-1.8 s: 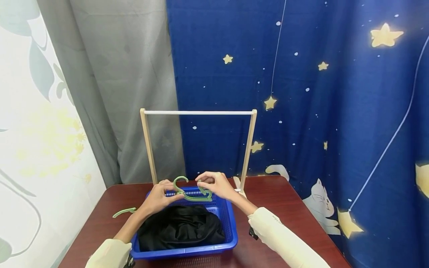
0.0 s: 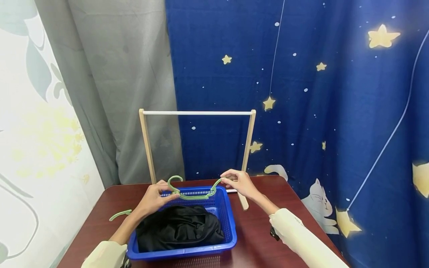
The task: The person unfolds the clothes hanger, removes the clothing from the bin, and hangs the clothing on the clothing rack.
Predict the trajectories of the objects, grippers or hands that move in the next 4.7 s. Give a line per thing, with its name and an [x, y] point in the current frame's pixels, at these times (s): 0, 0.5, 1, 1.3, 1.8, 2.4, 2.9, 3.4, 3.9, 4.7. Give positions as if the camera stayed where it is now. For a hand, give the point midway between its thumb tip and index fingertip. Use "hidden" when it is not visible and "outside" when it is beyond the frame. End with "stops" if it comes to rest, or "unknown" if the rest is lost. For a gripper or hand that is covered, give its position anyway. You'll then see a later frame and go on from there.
green folding clothes hanger: [176, 191] [176, 190] [176, 190] [175, 189] [175, 190] [177, 189] [181, 189] [183, 189] stops
left hand: [174, 196] [174, 194] [174, 193] [173, 193] [172, 194] [175, 193] [179, 193] stops
right hand: [217, 180] [225, 184] [227, 190] [226, 193] [226, 196] [225, 194] [217, 192] [205, 193] [192, 195] [186, 193]

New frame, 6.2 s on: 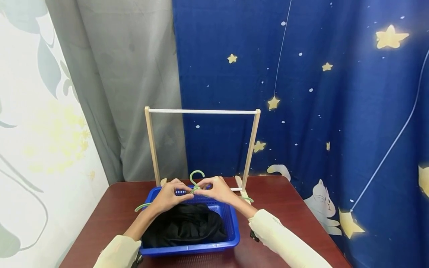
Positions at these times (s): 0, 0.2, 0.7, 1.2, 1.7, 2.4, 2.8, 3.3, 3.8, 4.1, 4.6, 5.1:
green folding clothes hanger: [196, 188] [198, 187] [202, 186] [206, 184] [212, 182] [221, 185] [224, 188] [225, 191] [226, 192] [221, 191] [218, 189] [218, 188]
left hand: [189, 195] [186, 197] [179, 199] [172, 200] [163, 200] [158, 212] [157, 219] [154, 213] [152, 206] [154, 205] [158, 204] [164, 207]
right hand: [192, 191] [193, 190] [197, 189] [201, 187] [208, 185] [216, 189] [220, 191] [219, 194] [221, 195] [216, 195] [213, 192] [213, 191]

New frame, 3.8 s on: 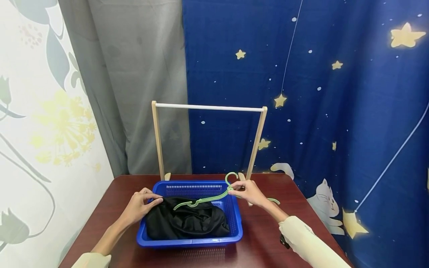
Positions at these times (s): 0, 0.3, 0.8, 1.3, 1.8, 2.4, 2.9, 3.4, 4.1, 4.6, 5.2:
green folding clothes hanger: [230, 189] [225, 188] [222, 185] [223, 185] [220, 184] [220, 183] [218, 183] [213, 184] [214, 182] [213, 182] [204, 182]
left hand: [157, 201] [159, 200] [163, 198] [169, 202] [177, 197] [172, 198] [179, 195] [186, 193] [170, 193] [177, 192] [187, 191]
right hand: [225, 191] [220, 191] [217, 189] [217, 188] [215, 187] [215, 187] [212, 187] [208, 187] [209, 185] [207, 185] [199, 186]

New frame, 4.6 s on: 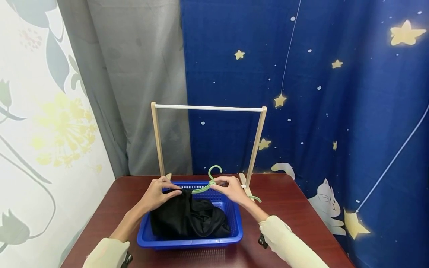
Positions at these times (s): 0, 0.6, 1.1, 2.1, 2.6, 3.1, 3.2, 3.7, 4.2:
green folding clothes hanger: [212, 182] [204, 183] [209, 182] [203, 177] [203, 176] [200, 178] [200, 178] [198, 181] [197, 181]
left hand: [176, 193] [187, 192] [170, 192] [187, 185] [188, 181] [192, 183] stops
right hand: [207, 186] [199, 187] [203, 186] [197, 180] [197, 179] [195, 181] [194, 181] stops

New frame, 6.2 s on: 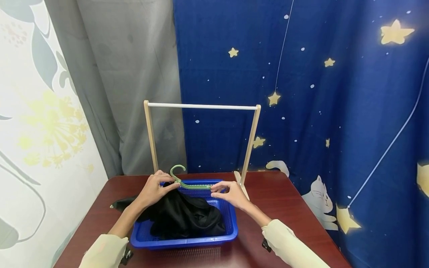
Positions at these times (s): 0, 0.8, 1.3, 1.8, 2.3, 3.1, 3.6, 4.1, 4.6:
green folding clothes hanger: [178, 182] [175, 181] [174, 181] [170, 181] [169, 182] stops
left hand: [174, 185] [172, 186] [172, 186] [167, 186] [165, 186] stops
right hand: [207, 193] [210, 205] [207, 210] [210, 205] [216, 197] [224, 188] [224, 184] stops

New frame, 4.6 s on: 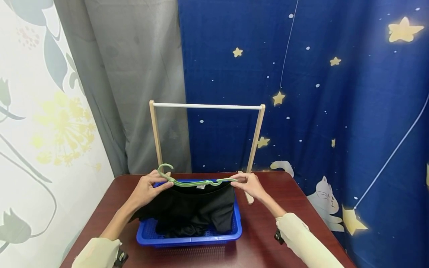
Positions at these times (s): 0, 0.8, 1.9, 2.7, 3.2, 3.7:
green folding clothes hanger: [171, 179] [171, 180] [169, 179] [173, 181] [182, 179] [185, 176]
left hand: [167, 184] [168, 184] [165, 184] [170, 187] [179, 184] [182, 180]
right hand: [227, 182] [230, 180] [229, 179] [226, 176] [207, 169] [194, 171]

